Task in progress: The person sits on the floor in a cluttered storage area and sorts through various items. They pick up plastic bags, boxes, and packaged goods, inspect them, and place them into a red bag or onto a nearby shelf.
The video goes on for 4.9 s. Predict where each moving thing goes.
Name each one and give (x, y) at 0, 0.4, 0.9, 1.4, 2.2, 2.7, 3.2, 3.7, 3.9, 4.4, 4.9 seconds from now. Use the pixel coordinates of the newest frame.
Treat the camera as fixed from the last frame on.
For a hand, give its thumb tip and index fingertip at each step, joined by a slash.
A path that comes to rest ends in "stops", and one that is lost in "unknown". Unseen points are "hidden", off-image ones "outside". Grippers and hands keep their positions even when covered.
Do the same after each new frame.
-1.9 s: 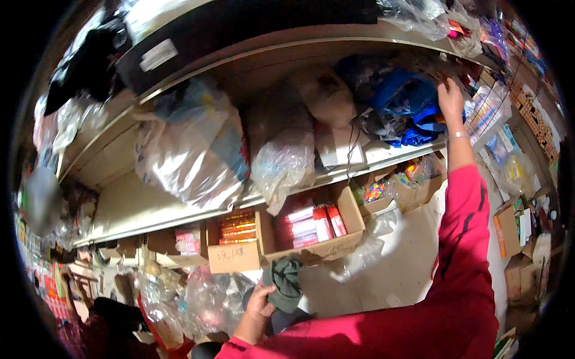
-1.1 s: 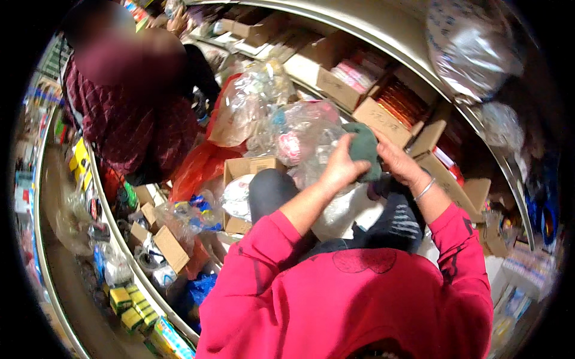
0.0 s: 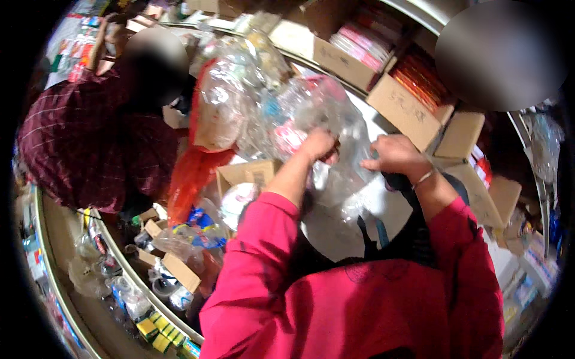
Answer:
dark green cloth: (395, 180) (385, 190) (388, 180) (382, 172) (379, 171) (374, 172) (374, 171) (376, 174) (377, 174) (385, 176) hidden
clear bag of black-and-white socks: (341, 157) (344, 164) (340, 132) (344, 136) (340, 134) (345, 138) (343, 137) (344, 138) (345, 138) (348, 151) (351, 152)
clear bag of yellow and pastel socks: (243, 72) (243, 72) (243, 72) (243, 72) (237, 76) (247, 70) (246, 66) (246, 68) (248, 66) (248, 69) (234, 83)
left hand: (339, 139)/(337, 146) (365, 123)/(369, 133) (389, 115)/(378, 119) (292, 85)/(296, 88) (231, 110)/(234, 112) (249, 93)/(241, 99) (234, 92)/(230, 96) (232, 92)/(228, 96) (231, 92)/(218, 90) (287, 81)/(290, 74) (272, 77)/(275, 73)
right hand: (365, 164)/(381, 155) (355, 170)/(380, 163) (373, 147)/(369, 144) (375, 143)/(365, 145) (369, 146)/(362, 144) (370, 149)/(357, 147) (368, 147)/(356, 147) (370, 150)/(358, 151) (371, 151)/(360, 151) (379, 157)/(371, 156) (388, 159)/(375, 155)

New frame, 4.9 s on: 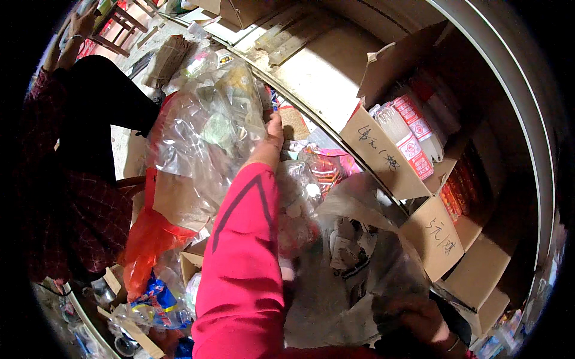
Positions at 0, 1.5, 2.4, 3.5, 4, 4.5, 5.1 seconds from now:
dark green cloth: hidden (372, 325) (374, 322) (388, 332) (418, 341) stops
clear bag of black-and-white socks: (355, 260) (346, 272) (343, 263) (358, 274) (375, 285) stops
clear bag of yellow and pastel socks: (223, 121) (214, 220) (221, 174) (230, 191) (201, 136) (226, 157) (201, 144)
clear bag of pink and blue patterned socks: (296, 211) (296, 211) (296, 211) (296, 211) (296, 211) (288, 200) (248, 202)
left hand: (274, 125)/(278, 119) (223, 250)/(223, 232) (216, 191)/(209, 183) (275, 242)/(272, 229) (225, 172)/(213, 154) (296, 207)/(284, 174) (226, 185)/(232, 159)
right hand: (404, 319)/(392, 310) (377, 303)/(366, 296) (379, 299)/(369, 292) (391, 309)/(381, 301) (417, 322)/(409, 316) (416, 328)/(409, 321) (419, 324)/(412, 319)

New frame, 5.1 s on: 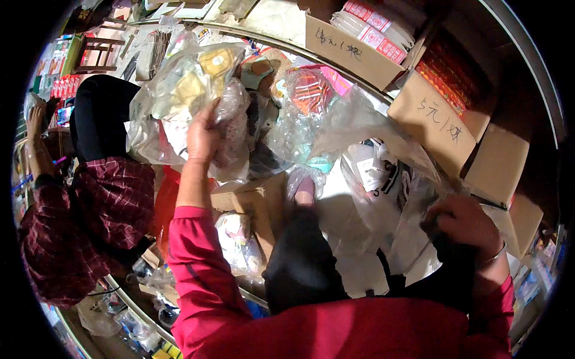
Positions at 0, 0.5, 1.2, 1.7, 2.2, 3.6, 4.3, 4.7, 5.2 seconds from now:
dark green cloth: (447, 247) (444, 237) (434, 237) (425, 241) (413, 227) (408, 223) (409, 221) (420, 219) (434, 222)
clear bag of black-and-white socks: (382, 175) (379, 178) (364, 176) (360, 175) (356, 181) (356, 192) (355, 188) (362, 181) (372, 179)
clear bag of yellow and pastel socks: (187, 94) (197, 110) (219, 100) (215, 99) (213, 131) (228, 144) (167, 150) (166, 159) (178, 169)
clear bag of pink and blue patterned socks: (232, 121) (259, 148) (256, 178) stops
left hand: (221, 124)/(218, 101) (275, 144)/(275, 123) (277, 120)/(265, 119) (254, 119)/(255, 117) (200, 137)/(199, 135) (191, 98)/(188, 96) (224, 180)/(220, 181) (213, 183)/(203, 184) (199, 199)/(199, 201)
right hand: (441, 222)/(433, 218) (434, 213)/(428, 207) (415, 213)/(413, 207) (405, 219)/(407, 210) (388, 208)/(395, 199) (381, 204)/(389, 193) (384, 197)/(392, 187) (398, 186)/(405, 179) (421, 183)/(423, 177)

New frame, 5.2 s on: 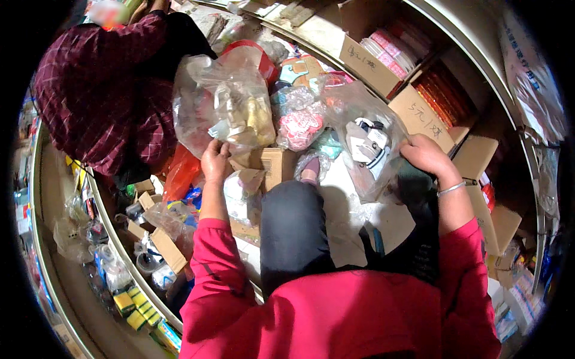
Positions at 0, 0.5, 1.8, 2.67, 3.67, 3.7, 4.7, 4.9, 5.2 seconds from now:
dark green cloth: (414, 184) (429, 205) (421, 215) (418, 214) (407, 203) (404, 198) (382, 202) hidden hidden
clear bag of black-and-white socks: (368, 144) (376, 160) (368, 172) (365, 166) (366, 164) (370, 158) (374, 178) (372, 151) (366, 162)
clear bag of yellow and pastel socks: (226, 108) (231, 109) (240, 101) (231, 95) stops
clear bag of pink and blue patterned socks: (299, 121) (299, 121) (299, 121) (300, 112) (291, 74) (304, 62) outside outside outside
left hand: (226, 145)/(224, 147) (210, 147)/(199, 144) (214, 130)/(199, 117) (290, 127)/(270, 130) (274, 105)/(275, 92) (272, 98)/(274, 86) outside outside outside
right hand: (403, 148)/(406, 150) (419, 180)/(420, 179) (406, 195)/(414, 194) (404, 191)/(411, 192) (392, 182)/(398, 183) (390, 178)/(395, 180) (369, 182)/(370, 179) (378, 179)/(377, 177) (375, 183)/(373, 180)

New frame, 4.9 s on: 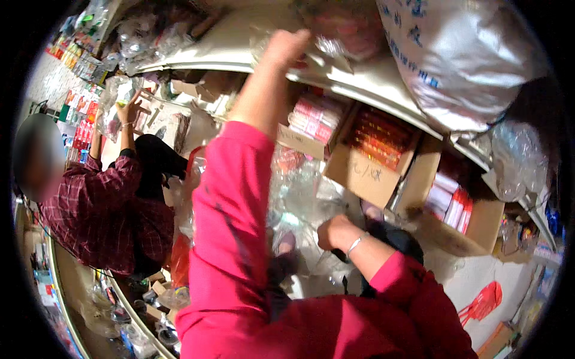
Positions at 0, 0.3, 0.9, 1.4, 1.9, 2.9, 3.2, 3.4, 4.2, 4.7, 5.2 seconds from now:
dark green cloth: hidden hidden hidden hidden hidden hidden (341, 257) (346, 258) (357, 259) hidden hidden
clear bag of black-and-white socks: (314, 220) (311, 231) (305, 228) (308, 218) (308, 216) (308, 233) (311, 233) (315, 232) (308, 239) (303, 232) (302, 230)
clear bag of red striped socks: (289, 166) (289, 166) (289, 166) (287, 170) (275, 180) (223, 84) (323, 12) (319, 16) hidden hidden hidden
left hand: (304, 33)/(303, 44) (232, 47)/(228, 47) (249, 46)/(249, 48) (276, 167)/(265, 165) (264, 177)/(262, 176) (189, 85)/(199, 74) (271, 2)/outside outside (218, 139)/(218, 136) (268, 199)/(265, 195) (254, 175)/(252, 171)
right hand: (326, 242)/(328, 239) (322, 247)/(324, 243) (323, 250)/(327, 248) (346, 257)/(351, 254) (346, 253)/(351, 252) (323, 245)/(325, 241) (318, 250)/(319, 248) (328, 246)/(332, 244) (334, 247)/(340, 244) (346, 245)/(351, 243) (345, 246)/(349, 243)

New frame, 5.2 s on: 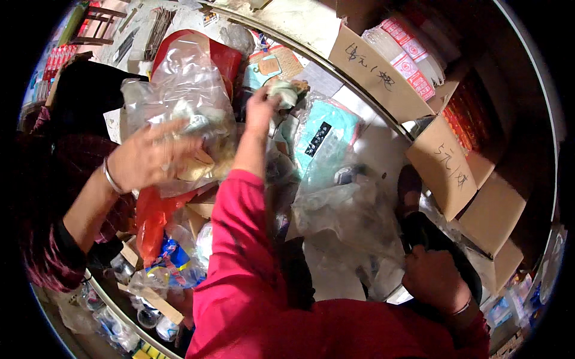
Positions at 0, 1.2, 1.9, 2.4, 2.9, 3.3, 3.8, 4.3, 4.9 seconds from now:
dark green cloth: hidden (415, 261) (416, 257) (420, 255) (418, 258) (416, 260) (413, 258) (411, 259) (403, 243)
clear bag of black-and-white socks: (350, 220) (356, 237) (369, 237) (377, 243) (378, 247) (381, 248) (369, 238) (362, 239) (355, 230)
bundle of pale green and white socks: (286, 92) (212, 181) (275, 253) (360, 250) (363, 242) (351, 249) (270, 203) (183, 231) (125, 226)
left hand: (275, 98)/(273, 90) (184, 165)/(206, 147) (200, 239)/(237, 202) (344, 229)/(354, 219) (351, 228)/(359, 219) (291, 231)/(327, 210) (233, 199)/(246, 172) (131, 238)/(143, 201) (92, 208)/(97, 187)
right hand: (412, 272)/(416, 268) (405, 238)/(411, 232) (409, 235)/(412, 226) (411, 237)/(413, 224) (412, 237)/(413, 228) (413, 240)/(412, 230) (410, 239)/(408, 229) (407, 240)/(406, 229) (389, 226)/(393, 212)

